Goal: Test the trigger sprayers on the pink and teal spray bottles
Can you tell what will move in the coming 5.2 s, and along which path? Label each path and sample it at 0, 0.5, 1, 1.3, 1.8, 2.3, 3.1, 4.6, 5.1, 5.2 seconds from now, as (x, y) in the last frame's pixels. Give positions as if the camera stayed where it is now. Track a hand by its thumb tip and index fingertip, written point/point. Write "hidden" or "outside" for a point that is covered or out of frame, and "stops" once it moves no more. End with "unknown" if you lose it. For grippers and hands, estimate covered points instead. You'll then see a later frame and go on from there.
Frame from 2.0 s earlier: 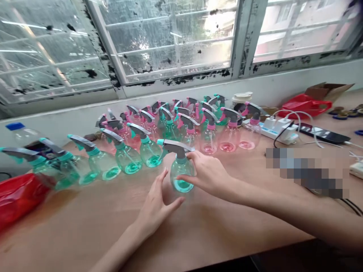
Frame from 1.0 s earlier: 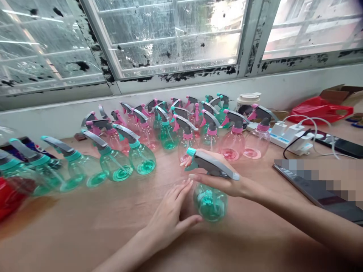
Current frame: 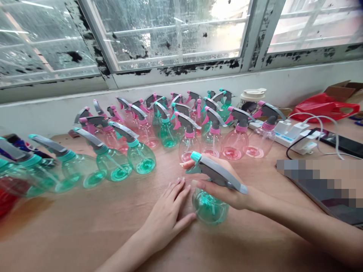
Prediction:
right hand: (195, 184)/(187, 169) (195, 184)/(187, 170) (196, 181)/(200, 182) (197, 180)/(191, 168) (197, 178)/(189, 168) (196, 178)/(193, 173) (198, 178)/(189, 164) (198, 178)/(188, 165) (198, 177)/(189, 163) (198, 178)/(190, 163)

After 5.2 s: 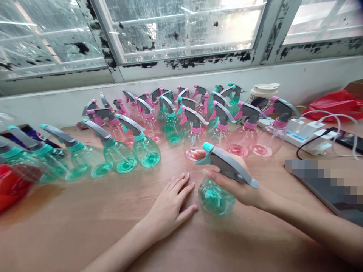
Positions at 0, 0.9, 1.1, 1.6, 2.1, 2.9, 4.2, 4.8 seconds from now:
teal spray bottle with grey trigger head: (218, 184) (221, 183) (219, 184) (213, 184) (200, 174) (169, 144) (169, 139) (169, 139)
pink spray bottle with grey trigger head: (195, 134) (195, 134) (195, 134) (195, 134) (195, 134) (195, 134) (194, 137) (209, 188)
left hand: (196, 207)/(196, 184) (196, 207)/(195, 185) (196, 207)/(197, 187) (196, 206)/(195, 188) (189, 206)/(189, 186) (152, 210)/(155, 195) (144, 211)/(147, 198) (209, 217)/(195, 177)
right hand: (205, 173)/(197, 157) (206, 175)/(202, 168) (208, 188)/(197, 158) (205, 197)/(200, 161) (200, 189)/(204, 167) (166, 151)/(175, 137) (190, 144)/(196, 131) (209, 202)/(215, 173)

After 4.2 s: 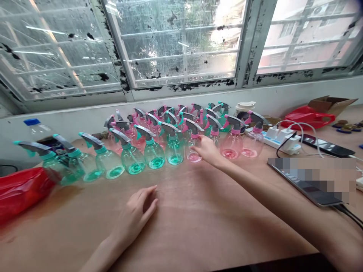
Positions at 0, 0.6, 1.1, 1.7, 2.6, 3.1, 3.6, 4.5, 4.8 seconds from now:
pink spray bottle with grey trigger head: (194, 142) (207, 175) (220, 181) (211, 165) (207, 160) stops
left hand: (156, 199)/(157, 190) (208, 200)/(196, 170) (220, 204)/(213, 176) (188, 194)/(187, 172) (189, 195)/(188, 175) (189, 195)/(189, 176) (189, 195)/(189, 176) (190, 197)/(188, 178) (190, 197)/(189, 180)
right hand: (191, 147)/(195, 137) (206, 184)/(210, 165) (211, 173)/(203, 155) (210, 161)/(198, 153) (198, 152)/(193, 149) (199, 153)/(191, 143) (200, 154)/(192, 142) (200, 155)/(197, 152) (201, 156)/(195, 148)

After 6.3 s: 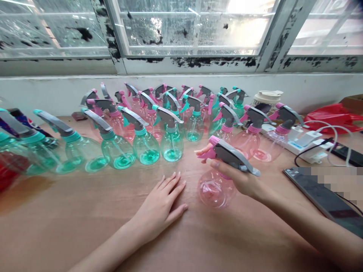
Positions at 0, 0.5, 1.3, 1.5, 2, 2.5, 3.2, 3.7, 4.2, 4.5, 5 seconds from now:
pink spray bottle with grey trigger head: (217, 176) (216, 176) (217, 175) (218, 175) (218, 176) (218, 176) (217, 176) (220, 178) (219, 177) (217, 184) (211, 180)
right hand: (209, 161)/(202, 151) (209, 161)/(199, 152) (206, 161)/(201, 156) (206, 161)/(209, 164) (208, 163)/(200, 143) (208, 163)/(203, 157) (207, 163)/(199, 149) (207, 162)/(205, 160) (204, 170)/(201, 144) (210, 170)/(206, 154) (213, 193)/(222, 167)

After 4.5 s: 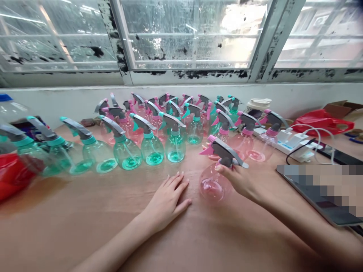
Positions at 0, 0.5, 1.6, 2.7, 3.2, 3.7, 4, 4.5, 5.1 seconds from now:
pink spray bottle with grey trigger head: (216, 172) (213, 169) (198, 139) (200, 135) stops
pink spray bottle with grey trigger head: (222, 131) (222, 131) (222, 131) (225, 137) (232, 173) (231, 200) (232, 192) (229, 165) (227, 162)
left hand: (191, 201)/(190, 182) (192, 200)/(190, 182) (189, 198)/(188, 181) (186, 197)/(188, 179) (203, 209)/(198, 175) (224, 231)/(214, 183) (226, 228)/(216, 182) (196, 201)/(195, 178) (195, 198)/(194, 179)
right hand: (210, 165)/(206, 152) (214, 186)/(221, 164) (197, 148)/(202, 133) (217, 144)/(225, 135) (221, 189)/(225, 172) (220, 207)/(211, 167) (216, 179)/(212, 170) (214, 156)/(207, 150) (212, 155)/(218, 159)

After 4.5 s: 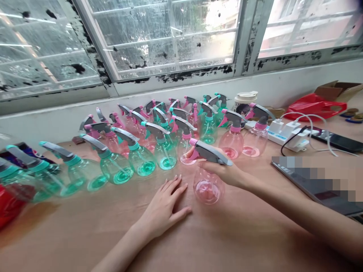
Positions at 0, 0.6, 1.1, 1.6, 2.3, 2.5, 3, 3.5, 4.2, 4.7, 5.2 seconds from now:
right hand: (198, 163)/(190, 158) (196, 162)/(203, 166) (200, 164)/(190, 154) (201, 163)/(192, 156) (199, 161)/(203, 165) (199, 161)/(201, 167) (199, 164)/(197, 159) (198, 166)/(193, 153) (198, 167)/(206, 171) (197, 167)/(194, 162) (197, 168)/(198, 164)

